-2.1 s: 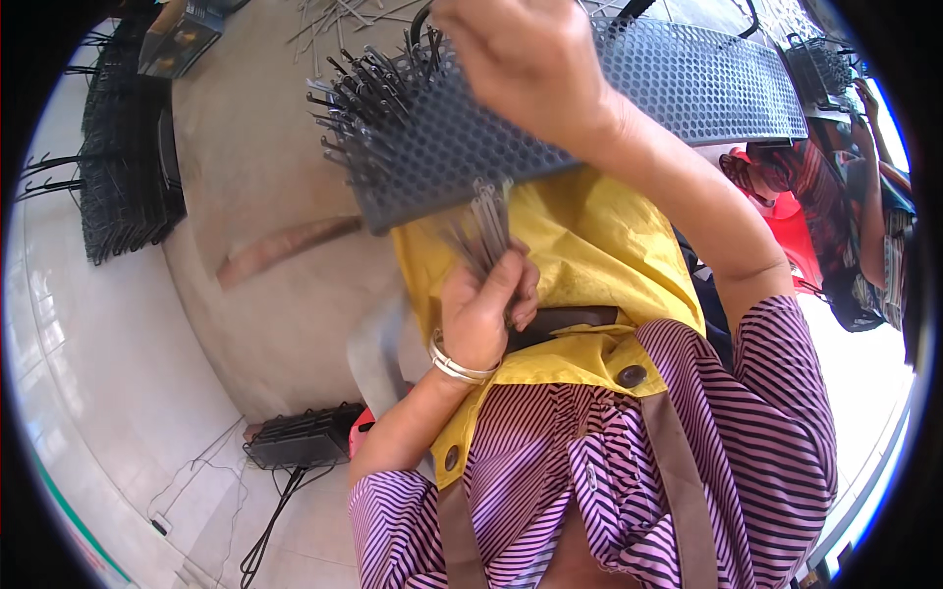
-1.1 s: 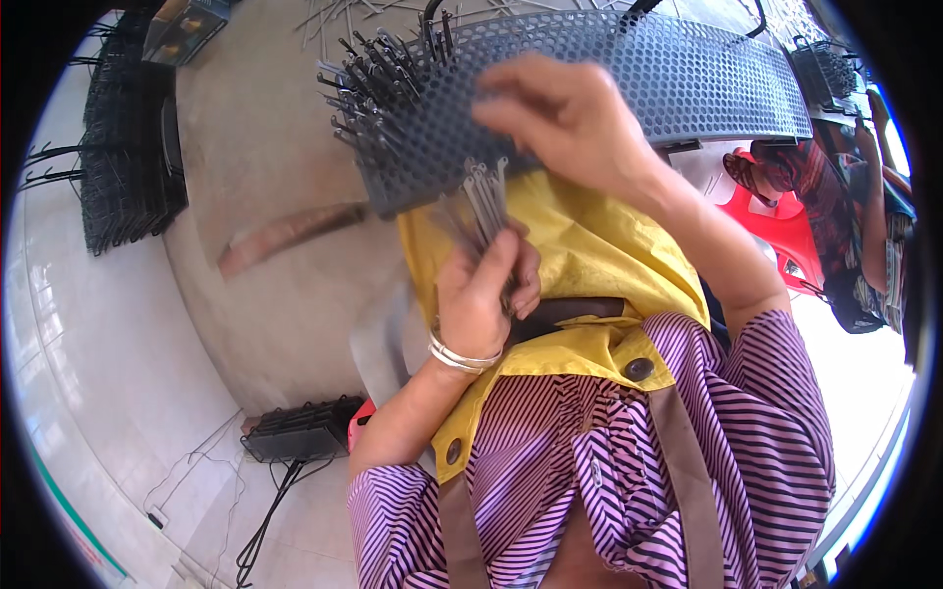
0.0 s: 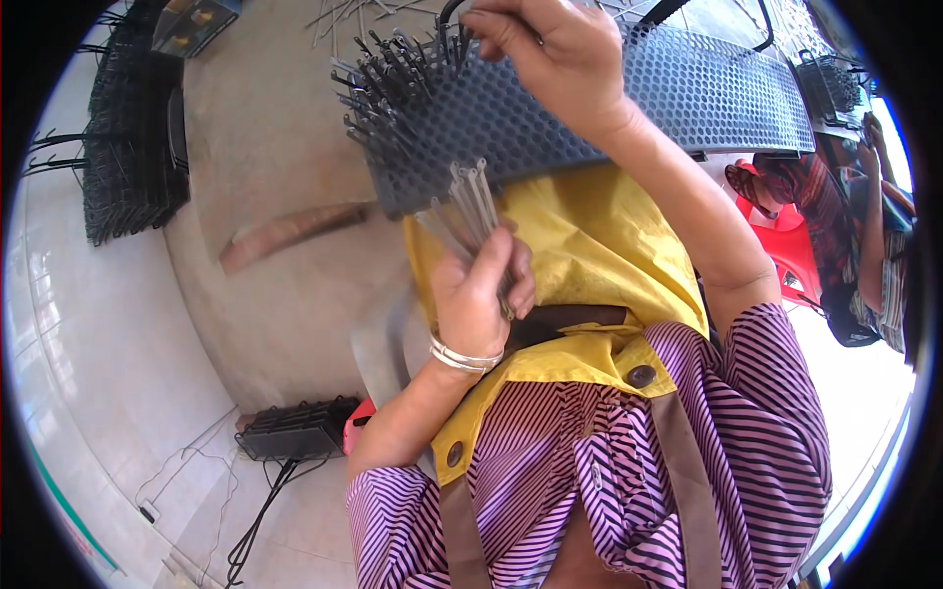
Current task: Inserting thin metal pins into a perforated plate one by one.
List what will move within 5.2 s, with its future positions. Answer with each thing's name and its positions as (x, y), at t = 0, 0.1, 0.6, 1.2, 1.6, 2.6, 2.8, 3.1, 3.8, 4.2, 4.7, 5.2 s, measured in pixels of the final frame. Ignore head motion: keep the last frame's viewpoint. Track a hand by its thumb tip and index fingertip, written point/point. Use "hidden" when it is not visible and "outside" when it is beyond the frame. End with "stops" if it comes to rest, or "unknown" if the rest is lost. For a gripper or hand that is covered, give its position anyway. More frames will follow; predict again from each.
thin metal pin: (463, 49) (437, 53) hidden hidden hidden hidden hidden hidden hidden hidden hidden hidden
thin metal pin: hidden hidden hidden hidden hidden hidden hidden hidden (511, 182) (535, 200) (459, 48) hidden
right hand: (477, 0)/(484, 4) (462, 10)/(469, 13) (451, 59)/(447, 55) (427, 93)/(410, 77) (493, 174)/(484, 146) (469, 34)/(474, 24) (453, 51)/(451, 47) (465, 74)/(449, 48) (528, 135)/(522, 118) (532, 136)/(523, 117) (497, 36)/(495, 10) (449, 85)/(420, 65)

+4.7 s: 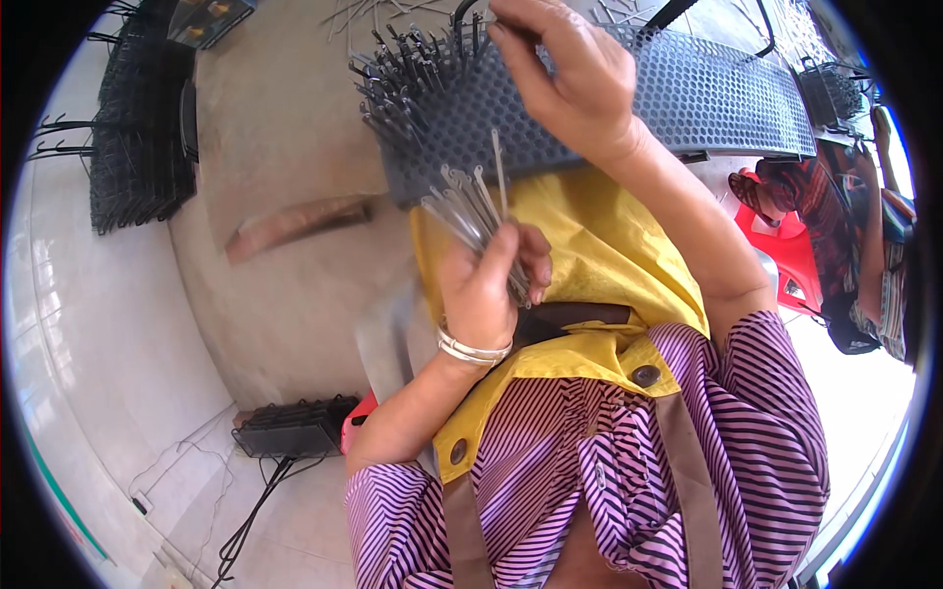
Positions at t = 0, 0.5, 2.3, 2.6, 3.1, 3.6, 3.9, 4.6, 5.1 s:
bundle of thin metal pins: (477, 224) (478, 221) (477, 216) (480, 215) (477, 215) (476, 214) (472, 213) (485, 212) (489, 209)
thin metal pin: (500, 172) (499, 169) (428, 68) hidden hidden hidden hidden hidden hidden
thin metal pin: hidden hidden hidden hidden hidden (523, 149) (503, 41) (428, 82) hidden
left hand: (506, 223)/(532, 243) (509, 221)/(525, 232) (506, 221)/(516, 219) (508, 220)/(518, 224) (507, 221)/(520, 220) (506, 221)/(518, 218) (499, 216)/(509, 216) (508, 214)/(522, 216) (505, 206)/(526, 205)
right hand: (514, 32)/(514, 6) (466, 79)/(438, 57) (457, 69)/(436, 53) (460, 81)/(436, 68) (477, 152)/(475, 134) (536, 87)/(532, 85) (529, 18)/(533, 18) (446, 73)/(430, 59) (451, 69)/(446, 50)

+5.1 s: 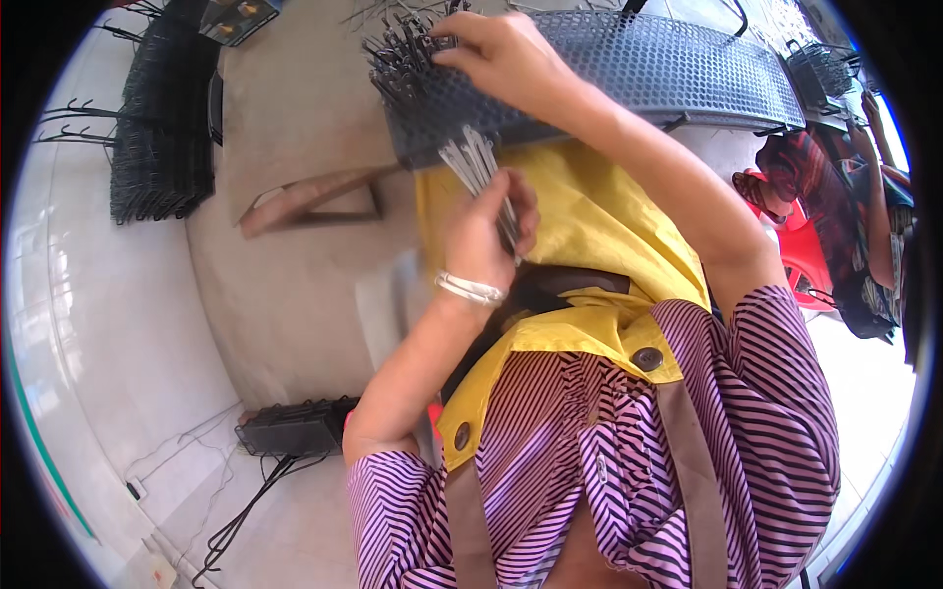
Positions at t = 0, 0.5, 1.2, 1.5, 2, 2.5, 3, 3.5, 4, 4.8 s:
bundle of thin metal pins: (485, 180) (492, 218) (446, 211) (457, 218) (455, 202) (449, 203) (428, 203) (436, 199) stops
thin metal pin: hidden (495, 185) (473, 84) (462, 39) (425, 55) hidden hidden hidden hidden hidden
thin metal pin: hidden hidden hidden hidden hidden hidden (474, 121) (430, 57) (424, 57) hidden
left hand: (499, 176)/(520, 177) (512, 217)/(531, 221) (457, 202)/(471, 204) (469, 205)/(483, 205) (465, 202)/(484, 197) (467, 205)/(472, 193) (454, 198)/(456, 187) (458, 199)/(461, 182) (452, 199)/(457, 187) (457, 205)/(458, 196)
right hand: (448, 55)/(443, 40) (510, 179)/(509, 173) (541, 49)/(542, 49) (486, 23)/(492, 19) (436, 47)/(438, 43) (444, 70)/(450, 57) (486, 86)/(482, 77) (447, 44)/(448, 35) (440, 46)/(441, 37) (430, 76)/(419, 65)

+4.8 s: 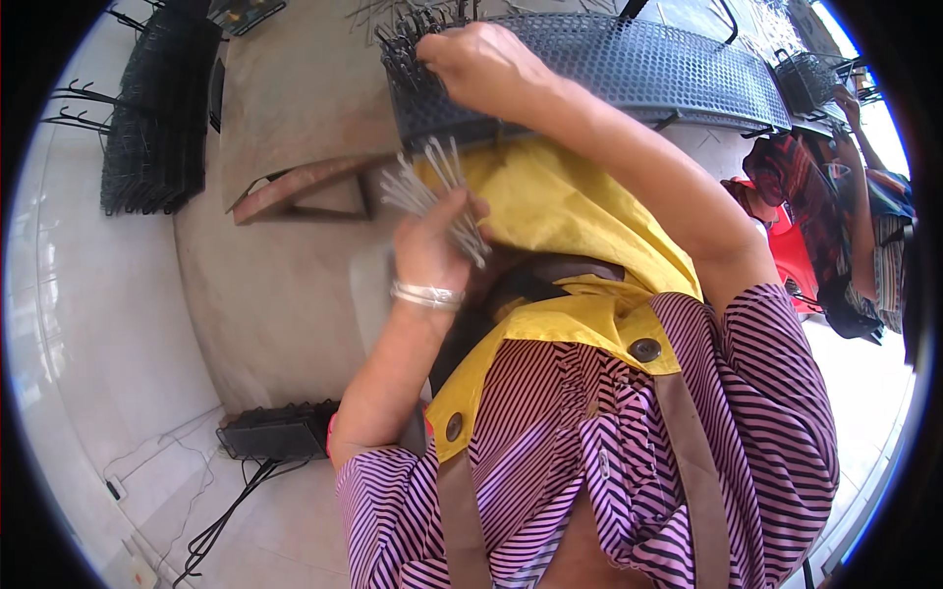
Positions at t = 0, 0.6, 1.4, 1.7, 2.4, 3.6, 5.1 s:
thin metal pin: hidden (480, 170) (381, 97) hidden hidden hidden hidden
right hand: (435, 67)/(425, 56) (479, 118)/(477, 110) (395, 89)/(385, 78) (384, 64)/(385, 61) (436, 130)/(432, 117) (429, 88)/(407, 79) (432, 58)/(422, 48)

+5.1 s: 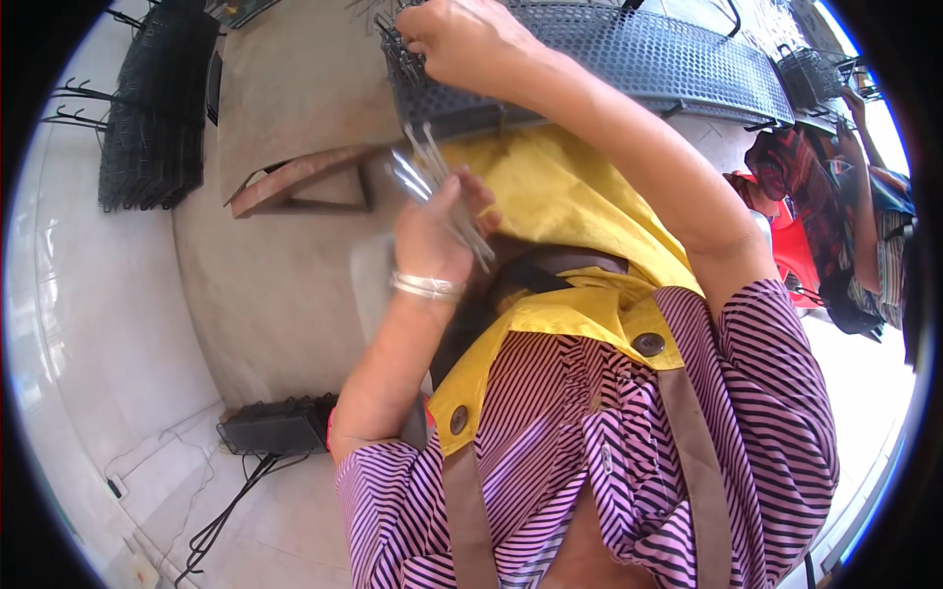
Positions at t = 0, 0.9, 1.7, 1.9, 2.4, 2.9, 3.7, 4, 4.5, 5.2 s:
bundle of thin metal pins: (439, 186) (452, 188) (453, 193) (451, 194) (465, 198) (465, 202) (479, 202) (475, 200) stops
thin metal pin: hidden (463, 152) (421, 61) hidden hidden hidden hidden hidden hidden hidden
thin metal pin: hidden hidden hidden hidden (465, 157) (440, 49) hidden hidden hidden hidden
thin metal pin: hidden hidden hidden hidden hidden hidden (481, 160) (492, 149) (442, 42) (411, 48)
left hand: (449, 180)/(460, 171) (463, 177)/(477, 169) (461, 178)/(476, 175) (458, 178)/(473, 174) (479, 178)/(495, 174) (477, 188)/(487, 174) (491, 184)/(508, 179) (484, 176)/(503, 170) (475, 180)/(492, 171) (479, 182)/(496, 172)
right hand: (435, 45)/(425, 35) (459, 122)/(459, 120) (440, 59)/(432, 53) (423, 46)/(424, 46) (450, 117)/(449, 116) (449, 19)/(452, 20) (444, 95)/(454, 84) (480, 107)/(485, 113) (460, 14)/(468, 20) (423, 30)/(439, 28)

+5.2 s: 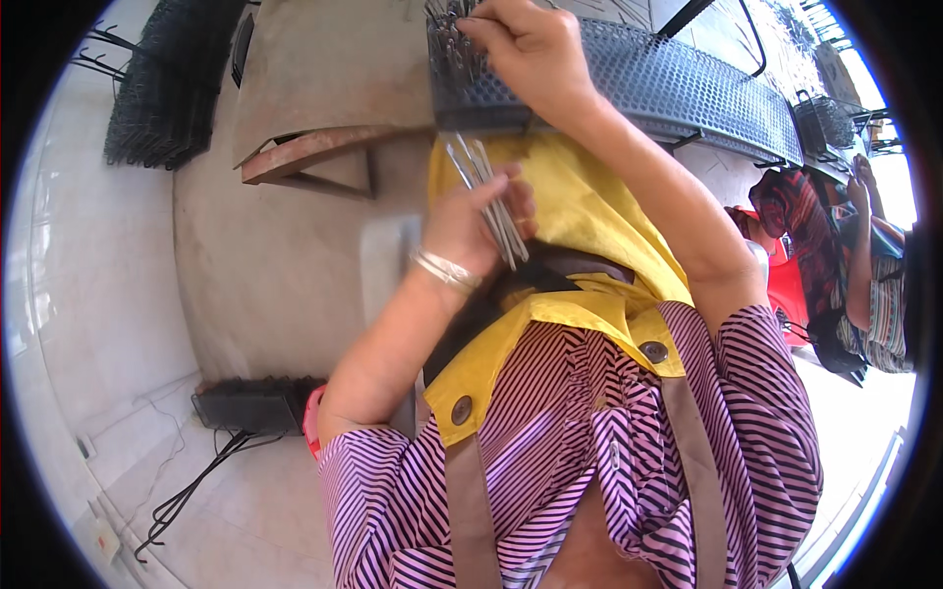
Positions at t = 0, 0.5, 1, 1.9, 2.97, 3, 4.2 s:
bundle of thin metal pins: (486, 196) (486, 196) (490, 198) (493, 200) (499, 209) (497, 207) (522, 169)
left hand: (498, 179)/(514, 172) (497, 178)/(513, 170) (500, 179)/(517, 174) (503, 179)/(519, 174) (507, 181)/(524, 178) (505, 180)/(523, 179) (540, 156)/(559, 158)
right hand: (472, 23)/(488, 24) (452, 68)/(460, 54) (482, 98)/(451, 62) (519, 89)/(473, 42) (451, 127)/(440, 64) (457, 134)/(445, 72) (647, 62)/(641, 56)

